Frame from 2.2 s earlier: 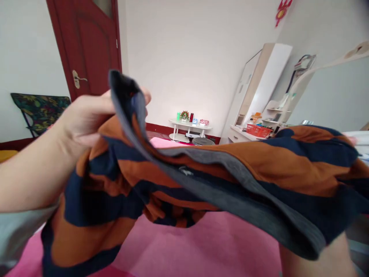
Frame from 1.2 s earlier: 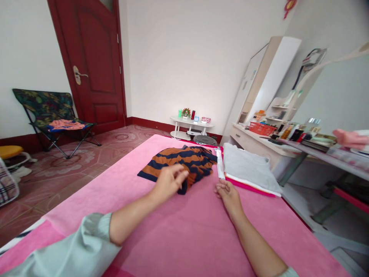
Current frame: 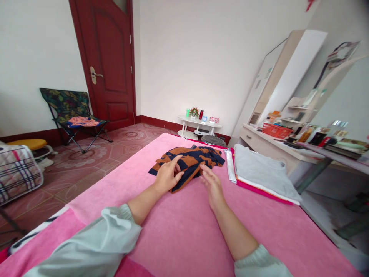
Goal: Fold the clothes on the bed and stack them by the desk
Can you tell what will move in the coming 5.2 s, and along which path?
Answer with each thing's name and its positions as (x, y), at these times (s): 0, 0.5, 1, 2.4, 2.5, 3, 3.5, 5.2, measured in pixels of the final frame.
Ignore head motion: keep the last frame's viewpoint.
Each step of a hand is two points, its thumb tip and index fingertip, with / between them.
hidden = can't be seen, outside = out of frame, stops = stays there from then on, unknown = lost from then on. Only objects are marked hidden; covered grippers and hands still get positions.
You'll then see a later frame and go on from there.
orange and navy striped T-shirt: (188, 162) (186, 162) (185, 158) (189, 163) (191, 162) (201, 177) (201, 206) (192, 192)
left hand: (182, 173)/(184, 157) (168, 146)/(166, 143) (168, 136)/(164, 136) (165, 160)/(161, 162) (166, 160)/(161, 162) (173, 191)/(161, 185) (183, 206)/(194, 189) (178, 132)/(175, 127)
right hand: (202, 171)/(199, 165) (196, 174)/(192, 171) (192, 178)/(191, 165) (202, 179)/(200, 177) (205, 177)/(205, 176) (252, 192)/(251, 195) (220, 202)/(217, 201) (230, 184)/(229, 182)

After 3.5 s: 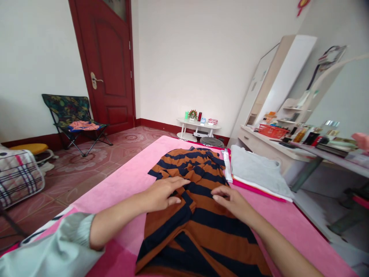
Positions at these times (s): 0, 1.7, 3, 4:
orange and navy striped T-shirt: (197, 204) (190, 192) (183, 199) (181, 183)
left hand: (180, 204)/(191, 188) (177, 135)/(173, 130) unknown
right hand: (215, 200)/(212, 200) (226, 184)/(225, 182) (229, 191)/(226, 188) (223, 176)/(218, 174)

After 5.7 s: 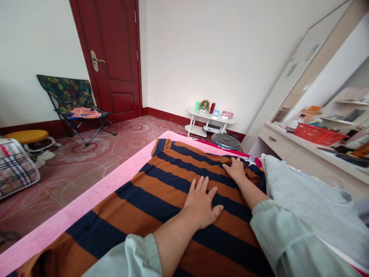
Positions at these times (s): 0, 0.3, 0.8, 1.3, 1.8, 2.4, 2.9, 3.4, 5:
orange and navy striped T-shirt: (182, 202) (187, 208) (195, 229) (183, 209) (194, 205) (194, 212) (189, 214) (190, 214) (196, 201)
left hand: (226, 207)/(218, 187) (207, 187)/(204, 176) (208, 195)/(205, 180) (235, 264)/(237, 222) (194, 155)/(199, 149) (189, 157)/(191, 157) (186, 174)/(185, 171) (181, 173)/(180, 170) (191, 152)/(193, 141)
right hand: (225, 163)/(231, 157) (227, 189)/(231, 178) (237, 220)/(241, 203) (221, 188)/(220, 180) (221, 191)/(216, 186) (220, 192)/(217, 186) (221, 191)/(217, 186) (221, 192)/(217, 186) (223, 155)/(229, 149)

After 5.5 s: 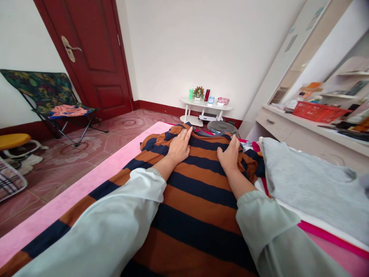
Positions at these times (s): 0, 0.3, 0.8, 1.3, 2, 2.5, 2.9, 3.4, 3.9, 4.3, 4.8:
orange and navy striped T-shirt: (190, 196) (192, 197) (189, 197) (186, 201) (174, 214) (178, 199) (181, 197) (182, 200) (180, 214) (178, 236) (168, 273)
left hand: (188, 145)/(191, 128) (188, 145)/(187, 134) (204, 157)/(201, 148) (201, 167)/(197, 155) (182, 181)/(177, 166) (151, 142)/(147, 132) (145, 135)/(147, 131) (175, 147)/(174, 142) (185, 171)/(181, 159) (181, 187)/(177, 169) (180, 247)/(183, 200)
right hand: (221, 147)/(234, 134) (211, 150)/(219, 144) (208, 151)/(212, 145) (209, 158)/(217, 151) (202, 179)/(209, 166) unknown

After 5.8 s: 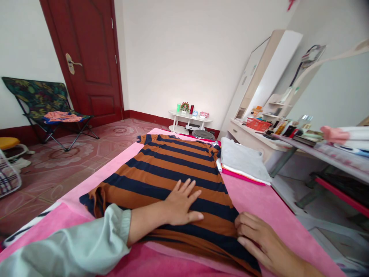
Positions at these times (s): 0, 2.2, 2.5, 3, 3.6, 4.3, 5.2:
orange and navy striped T-shirt: (176, 186) (170, 176) (170, 176) (179, 165) (184, 169) (168, 170) (184, 170)
left hand: (202, 216)/(201, 191) (113, 171)/(117, 167) (136, 152)/(136, 149) (152, 135)/(150, 136) (181, 152)/(184, 146) (117, 187)/(122, 185) (186, 167)/(184, 167)
right hand: (239, 238)/(239, 241) (188, 197)/(185, 198) (161, 187)/(158, 188) (161, 184)/(159, 185) (164, 180)/(160, 179) (180, 148)/(182, 146) (189, 146)/(190, 144)

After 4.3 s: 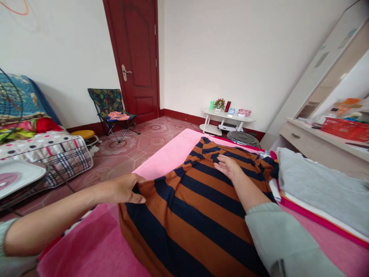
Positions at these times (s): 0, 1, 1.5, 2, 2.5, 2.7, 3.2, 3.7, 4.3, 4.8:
orange and navy striped T-shirt: (205, 196) (223, 190) (225, 186) (223, 179) (225, 184) (223, 183) (223, 198) (227, 212) (238, 221) (233, 186)
left hand: (146, 202)/(152, 198) (226, 189)/(223, 186) unknown
right hand: (216, 157)/(219, 155) (228, 154)/(229, 152) (236, 150)/(236, 149) (231, 146)/(231, 149) (230, 151)/(233, 148) (234, 156)/(235, 153) (218, 178)/(217, 166) (219, 204)/(215, 187) (209, 240)/(199, 215) (252, 204)/(240, 199)

